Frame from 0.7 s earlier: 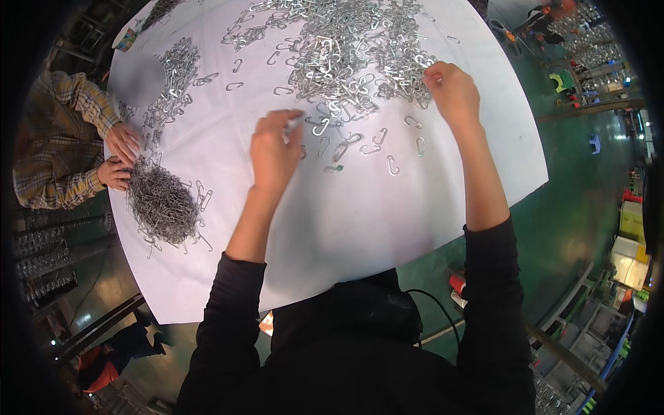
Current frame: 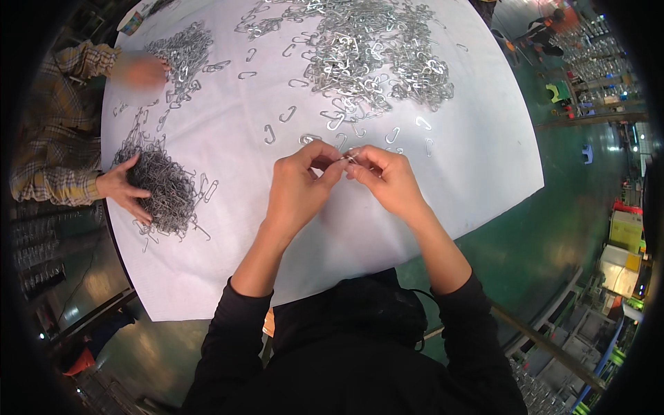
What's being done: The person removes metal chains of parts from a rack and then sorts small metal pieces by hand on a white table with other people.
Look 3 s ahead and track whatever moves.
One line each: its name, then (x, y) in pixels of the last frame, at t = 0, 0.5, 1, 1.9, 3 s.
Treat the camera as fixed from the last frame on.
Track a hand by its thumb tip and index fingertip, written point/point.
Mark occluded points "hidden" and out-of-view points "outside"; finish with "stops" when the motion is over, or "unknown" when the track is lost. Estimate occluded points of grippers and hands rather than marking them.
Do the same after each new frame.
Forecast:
silver metal hook: (340, 160) (322, 169) (306, 170) (324, 165) hidden
silver metal hook: (351, 158) (339, 166) (351, 157) (336, 161) hidden
left hand: (340, 164)/(335, 160) (310, 167)/(312, 162) (300, 164)/(303, 153) (314, 160)/(320, 152) (252, 57)/(257, 52)
right hand: (352, 171)/(348, 154) (353, 168)/(356, 164) (352, 161)/(358, 147) (340, 157)/(343, 151) (358, 142)/(354, 125)

